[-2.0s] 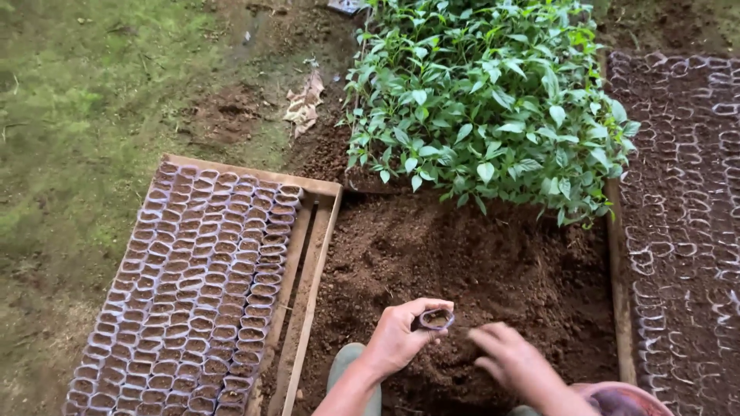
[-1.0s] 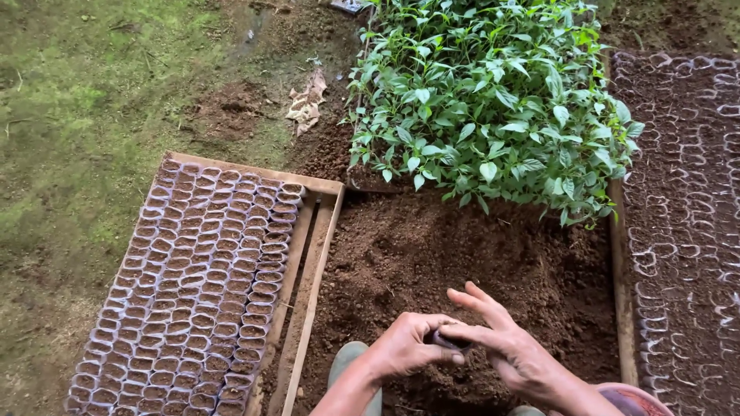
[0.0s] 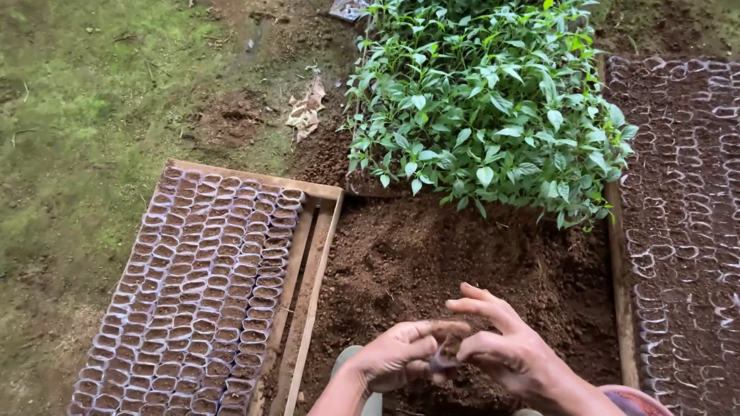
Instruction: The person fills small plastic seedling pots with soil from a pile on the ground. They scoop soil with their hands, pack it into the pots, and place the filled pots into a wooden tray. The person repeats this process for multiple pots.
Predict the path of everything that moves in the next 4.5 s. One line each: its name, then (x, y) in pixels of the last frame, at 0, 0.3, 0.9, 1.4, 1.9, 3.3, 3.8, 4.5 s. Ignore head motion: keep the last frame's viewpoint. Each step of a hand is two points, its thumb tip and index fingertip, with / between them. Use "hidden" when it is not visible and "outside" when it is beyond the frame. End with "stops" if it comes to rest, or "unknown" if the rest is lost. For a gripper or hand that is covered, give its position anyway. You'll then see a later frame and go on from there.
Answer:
small plastic seedling pot: (444, 359) (447, 365) (452, 364) (433, 319) (439, 329) (436, 348) (436, 362) (379, 323)
left hand: (437, 342)/(465, 329) (436, 359)/(455, 342) (443, 365)/(457, 346) (440, 343)/(440, 306) (452, 353)/(459, 319) (455, 371)/(465, 344) (457, 383)/(465, 359) (395, 337)/(381, 297)
right hand: (469, 355)/(456, 361) (487, 338)/(484, 333) (492, 352)/(453, 332) (475, 334)/(466, 312) (486, 337)/(473, 321) (501, 355)/(448, 331) (482, 372)/(435, 353) (393, 326)/(364, 306)

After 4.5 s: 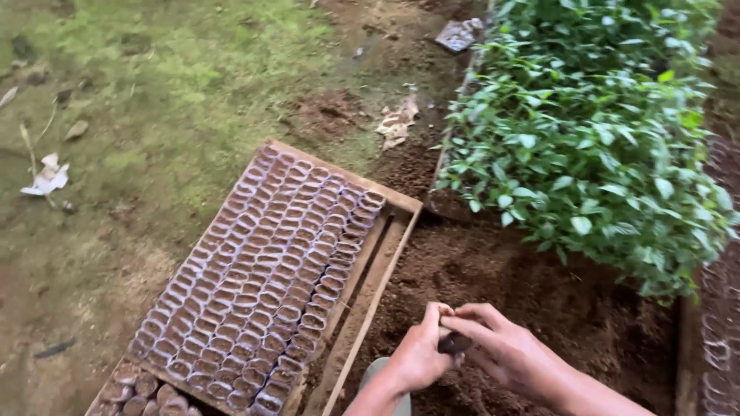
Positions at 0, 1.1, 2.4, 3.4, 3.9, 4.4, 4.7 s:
small plastic seedling pot: (452, 341) (391, 203) stops
left hand: (462, 358)/(452, 316) (366, 344)/(341, 303) (373, 345)/(361, 328) (366, 382)/(384, 344) (373, 355)/(376, 331) (374, 354)/(379, 342) (374, 362)/(379, 350)
right hand: (468, 347)/(443, 321) (394, 211)/(397, 195) (395, 211)/(397, 196) (403, 205)/(402, 198) (381, 235)/(394, 212) (375, 225)/(390, 204) (376, 220)/(390, 201)

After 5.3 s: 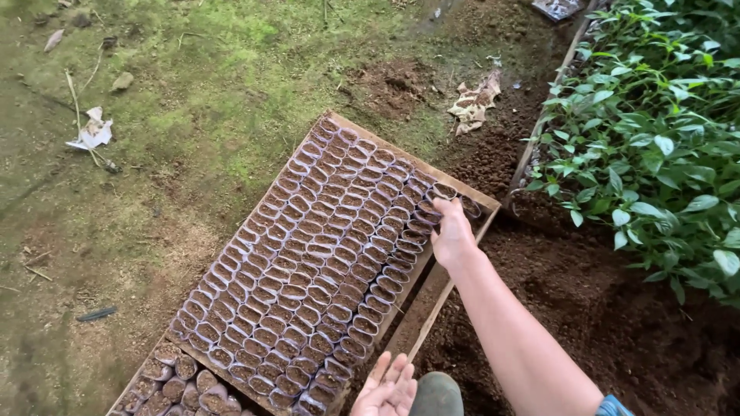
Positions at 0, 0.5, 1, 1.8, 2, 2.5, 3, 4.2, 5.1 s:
left hand: (394, 385)/(389, 357) (407, 387)/(396, 359) (429, 306)/(419, 291) (432, 283)/(421, 266) (432, 283)/(421, 263) (423, 276)/(416, 258) (441, 295)/(422, 275) (446, 302)/(434, 277) (477, 328)/(474, 314)
right hand: (434, 203)/(458, 200) (433, 182)/(447, 192) (464, 185)/(454, 193) (464, 173)/(454, 194) (463, 191)/(446, 209) (450, 190)/(443, 211) (462, 223)/(471, 200) (457, 210)/(461, 194) (589, 266)/(582, 269)

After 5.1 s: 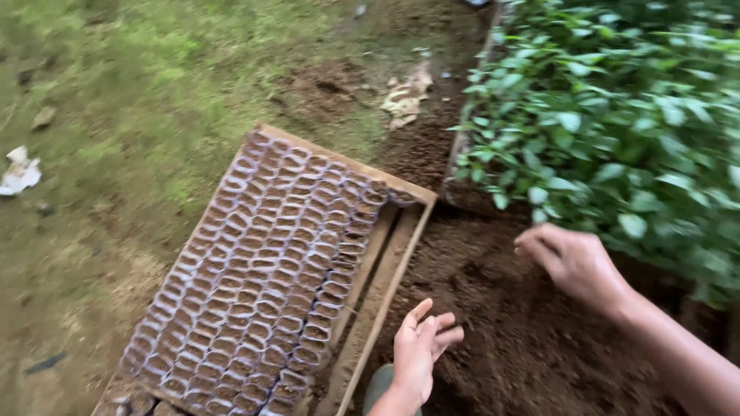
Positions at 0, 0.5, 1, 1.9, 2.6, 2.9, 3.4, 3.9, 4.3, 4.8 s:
small plastic seedling pot: hidden hidden hidden outside (525, 387) (542, 397) (538, 402) (536, 410) outside outside
left hand: (431, 319)/(430, 305) outside/(540, 375) outside outside/(565, 410) (521, 386)/(516, 398) (531, 391)/(525, 399) (521, 381)/(508, 401) (530, 388)/(516, 391) (528, 413)/(527, 406) (514, 408)/(518, 409)
right hand: (523, 246)/(518, 249) outside outside outside (571, 415)/(562, 396) outside/(558, 394) outside/(566, 405) outside outside outside

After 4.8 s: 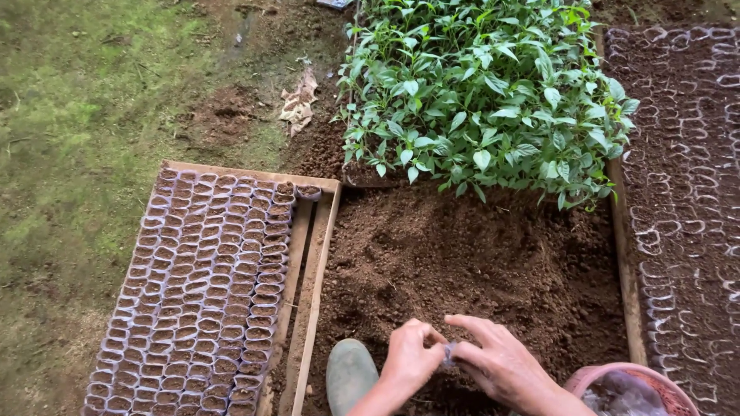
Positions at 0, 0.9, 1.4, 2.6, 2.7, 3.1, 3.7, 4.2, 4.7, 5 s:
small plastic seedling pot: (449, 352) (447, 344) (448, 346) (450, 321) (448, 318) (444, 324) (443, 319) (445, 320) (446, 323) (450, 326)
left hand: (443, 348)/(446, 347) (434, 341)/(440, 338) (433, 340)/(438, 346) (440, 326)/(446, 331) (433, 335)/(448, 324) (444, 335)/(454, 322) (432, 329)/(444, 316) (437, 330)/(448, 321) (441, 339)/(443, 316) (436, 330)/(450, 321)
right hand: (460, 362)/(452, 351) (469, 350)/(459, 344) (466, 357)/(457, 347) (472, 332)/(461, 313) (474, 340)/(456, 315) (480, 355)/(448, 320) (493, 321)/(489, 300) (471, 334)/(455, 313) (459, 339)/(454, 328) (456, 336)/(461, 336)

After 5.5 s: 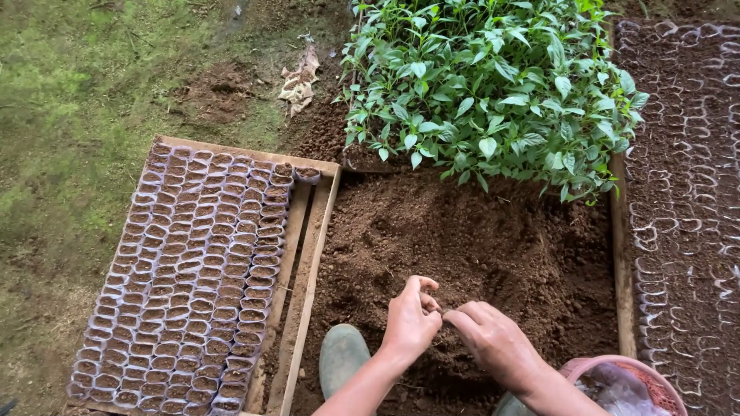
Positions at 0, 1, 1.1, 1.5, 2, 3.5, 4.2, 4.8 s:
small plastic seedling pot: (443, 314) (447, 326) (447, 329) (446, 336) (452, 333) (445, 313) (458, 327) (466, 323)
left hand: (432, 316)/(437, 290) (447, 342)/(463, 320) (450, 349)/(462, 324) (449, 356)/(465, 327) (460, 354)/(467, 332) (458, 334)/(462, 307) (467, 345)/(473, 319) (479, 342)/(486, 321)
right hand: (460, 323)/(447, 315) (460, 332)/(454, 323) (461, 337)/(460, 333) (461, 345)/(450, 340) (481, 334)/(465, 316) (469, 355)/(474, 320) (524, 284)/(514, 295) (508, 312)/(477, 302)

